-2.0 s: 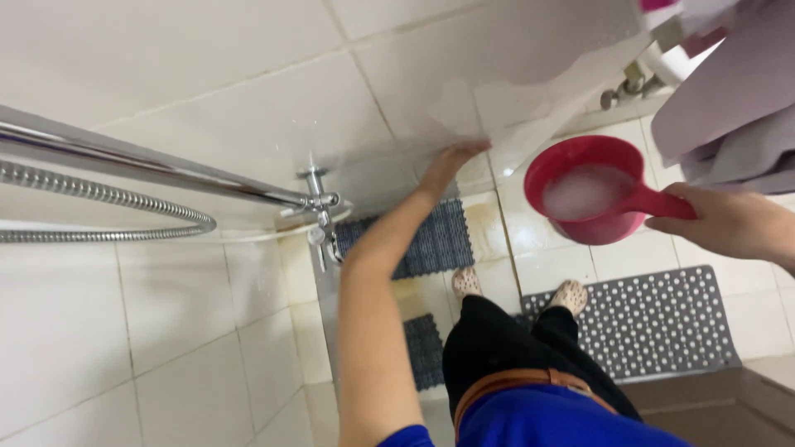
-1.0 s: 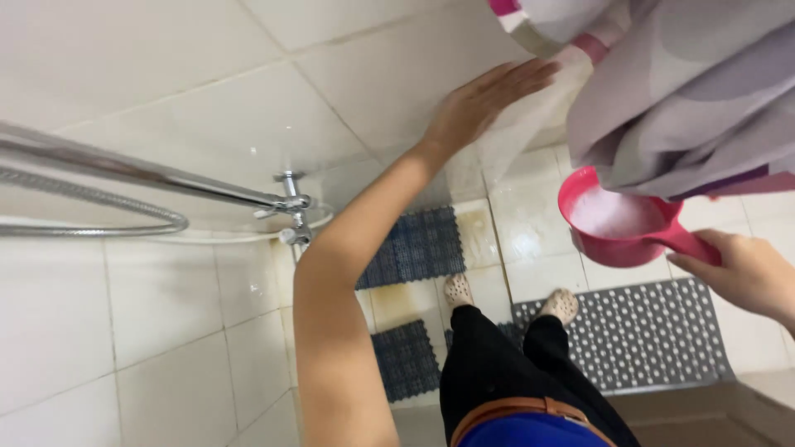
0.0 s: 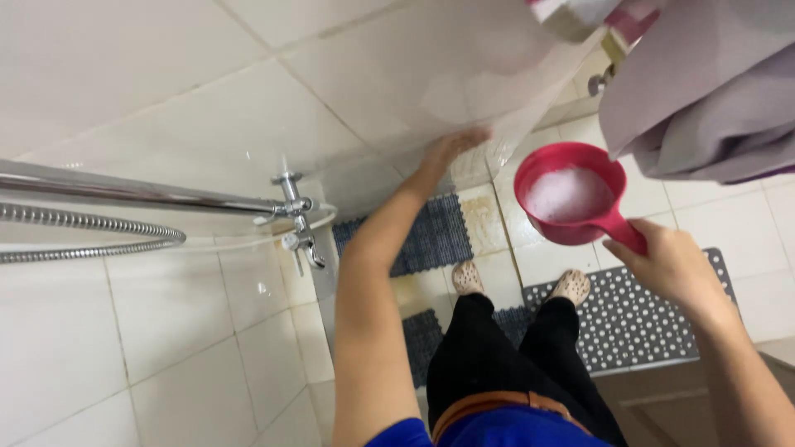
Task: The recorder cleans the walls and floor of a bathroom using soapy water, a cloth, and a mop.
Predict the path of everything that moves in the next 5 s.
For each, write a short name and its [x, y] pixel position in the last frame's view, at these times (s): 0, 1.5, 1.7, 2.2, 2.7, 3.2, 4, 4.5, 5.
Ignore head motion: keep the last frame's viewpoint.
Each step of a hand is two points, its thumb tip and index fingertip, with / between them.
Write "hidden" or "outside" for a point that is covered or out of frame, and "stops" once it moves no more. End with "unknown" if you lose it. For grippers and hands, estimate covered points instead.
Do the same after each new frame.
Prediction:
red plastic water dipper: [570, 192] [519, 191] [506, 191] [458, 191] [444, 184] [546, 185] [501, 170] [622, 202] [633, 229]
left hand: [458, 138]/[485, 137] [442, 141]/[444, 127] [411, 167]/[385, 170] [360, 182]/[373, 155] [412, 168]/[424, 152] [348, 190]/[363, 167] [366, 172]/[380, 147] [387, 153]/[397, 130] [478, 139]/[491, 126]
right hand: [607, 249]/[621, 237] [570, 228]/[583, 211] [557, 228]/[574, 210] [509, 215]/[531, 200] [494, 199]/[520, 185] [591, 219]/[610, 211] [543, 196]/[571, 190] [666, 257]/[678, 248] [676, 292]/[698, 281]

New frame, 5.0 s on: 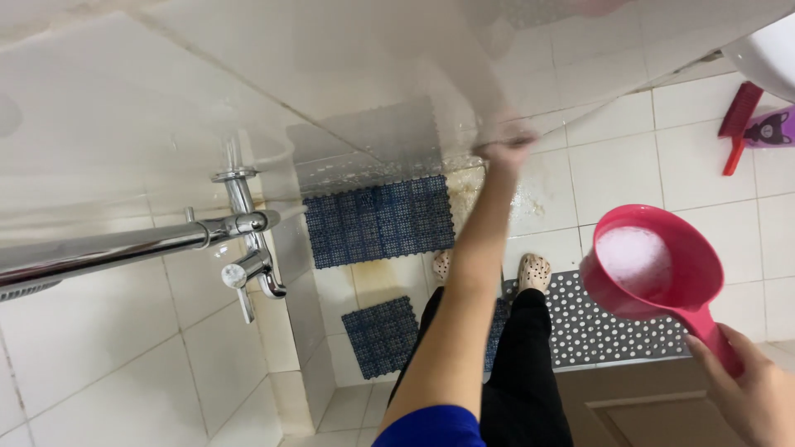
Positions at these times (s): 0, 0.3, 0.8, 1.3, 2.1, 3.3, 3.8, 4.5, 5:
red plastic water dipper: [652, 262] [636, 249] [600, 245] [556, 230] [532, 227] [578, 181] [568, 209] [584, 215] [542, 219]
left hand: [481, 124]/[499, 110] [429, 137]/[445, 106] [289, 180]/[282, 177] [365, 171]/[375, 154] [401, 163]/[420, 144] [469, 150]/[493, 120] [365, 175]/[370, 150] [320, 173]/[334, 151] [422, 139]/[462, 132]
right hand: [694, 347]/[718, 334] [684, 333]/[709, 319] [646, 319]/[670, 299] [603, 294]/[626, 273] [589, 292]/[604, 262] [638, 246]/[651, 229] [624, 253]/[643, 229] [644, 276]/[663, 256] [602, 291]/[626, 265]

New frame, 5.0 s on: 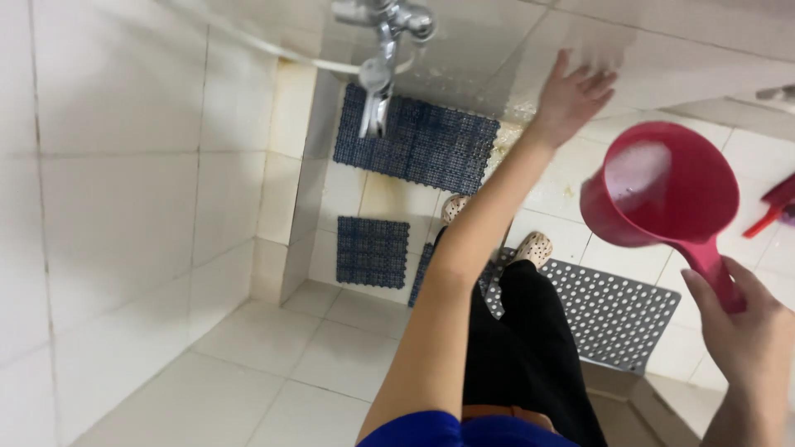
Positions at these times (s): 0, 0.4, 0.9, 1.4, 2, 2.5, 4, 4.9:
red plastic water dipper: [662, 185] [673, 242] outside outside outside outside outside outside
left hand: [558, 53]/[594, 68] [675, 197]/[656, 172] [775, 343]/outside outside outside outside outside outside
right hand: [692, 275]/[729, 260] [675, 334]/[705, 316] outside outside outside outside outside outside

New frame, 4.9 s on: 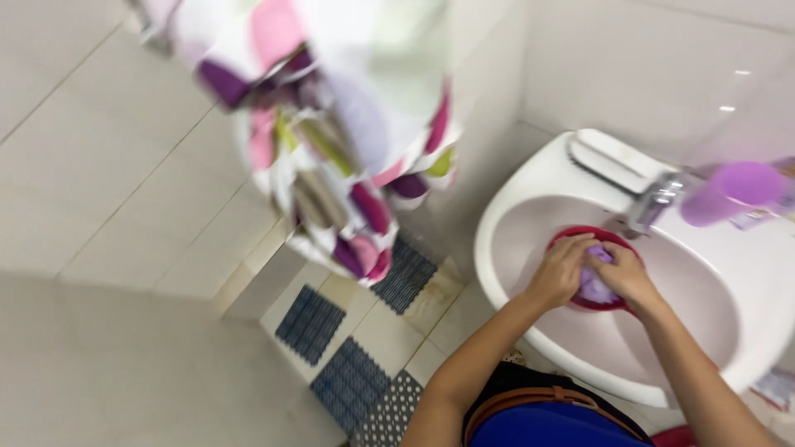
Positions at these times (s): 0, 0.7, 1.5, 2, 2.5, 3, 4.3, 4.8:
purple cloth: [598, 273] [591, 276] [572, 284] [577, 283] [628, 270] [630, 272] [582, 275] [566, 289]
left hand: [584, 258]/[591, 241] [589, 279]/[603, 254] [573, 240]/[587, 252] [583, 257]/[593, 253] [605, 274]/[608, 219] [613, 288]/[644, 246] [566, 253]/[575, 254] [571, 262]/[578, 270]
right hand: [585, 263]/[588, 257] [596, 271]/[598, 266] [587, 244]/[587, 260] [574, 275]/[574, 279] [665, 279]/[647, 274] [659, 264]/[635, 258] [574, 266]/[587, 264] [560, 282]/[573, 278]

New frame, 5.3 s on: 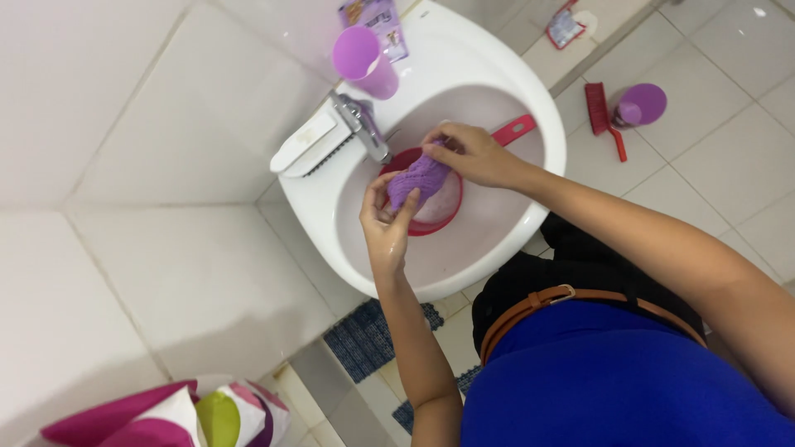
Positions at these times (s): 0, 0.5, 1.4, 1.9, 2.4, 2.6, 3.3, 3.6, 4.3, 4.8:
red plastic water dipper: [422, 194] [424, 190] [463, 32] [443, 26] [424, 23] [438, 31] stops
purple cloth: [419, 180] [390, 227] [413, 173] [395, 95] [393, 101] [388, 107] [477, 219] [389, 268] [437, 259] [482, 191]
tall purple plastic cup: [364, 61] [364, 61] [364, 61] [357, 64] [345, 72] [345, 76] hidden hidden [359, 64] [359, 64]
left hand: [415, 191]/[400, 174] [394, 227]/[374, 219] [420, 164]/[394, 149] [413, 97]/[376, 79] [411, 106]/[377, 85] [410, 112]/[374, 91] [436, 232]/[418, 224] [381, 270]/[357, 262] [416, 242]/[396, 221] [606, 169]/[609, 147]
right hand: [428, 152]/[426, 146] [456, 185]/[474, 158] [525, 16]/[556, 31] [510, 18]/[515, 8] [476, 39]/outside [476, 39]/outside [500, 215]/[467, 203] [410, 262]/[384, 265] [443, 264]/[427, 249] [615, 197]/[617, 158]

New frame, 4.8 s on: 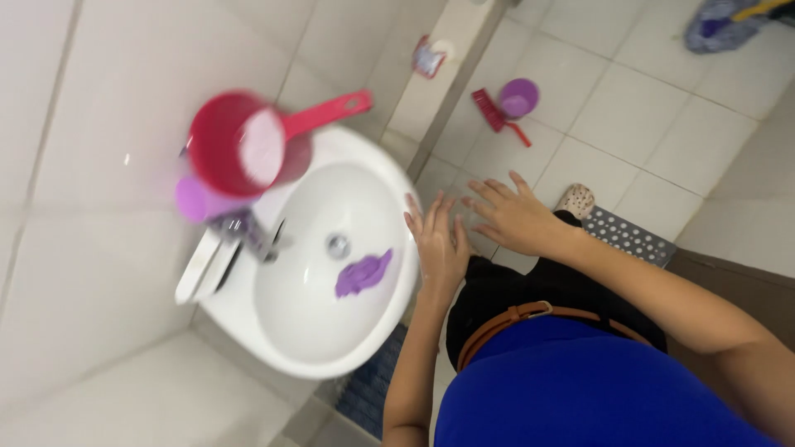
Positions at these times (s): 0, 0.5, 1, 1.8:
mop with yellow handle and blue head: [720, 25] [720, 25] [720, 25] outside
left hand: [456, 218]/[451, 199] outside outside outside
right hand: [478, 233]/[466, 202] outside outside unknown

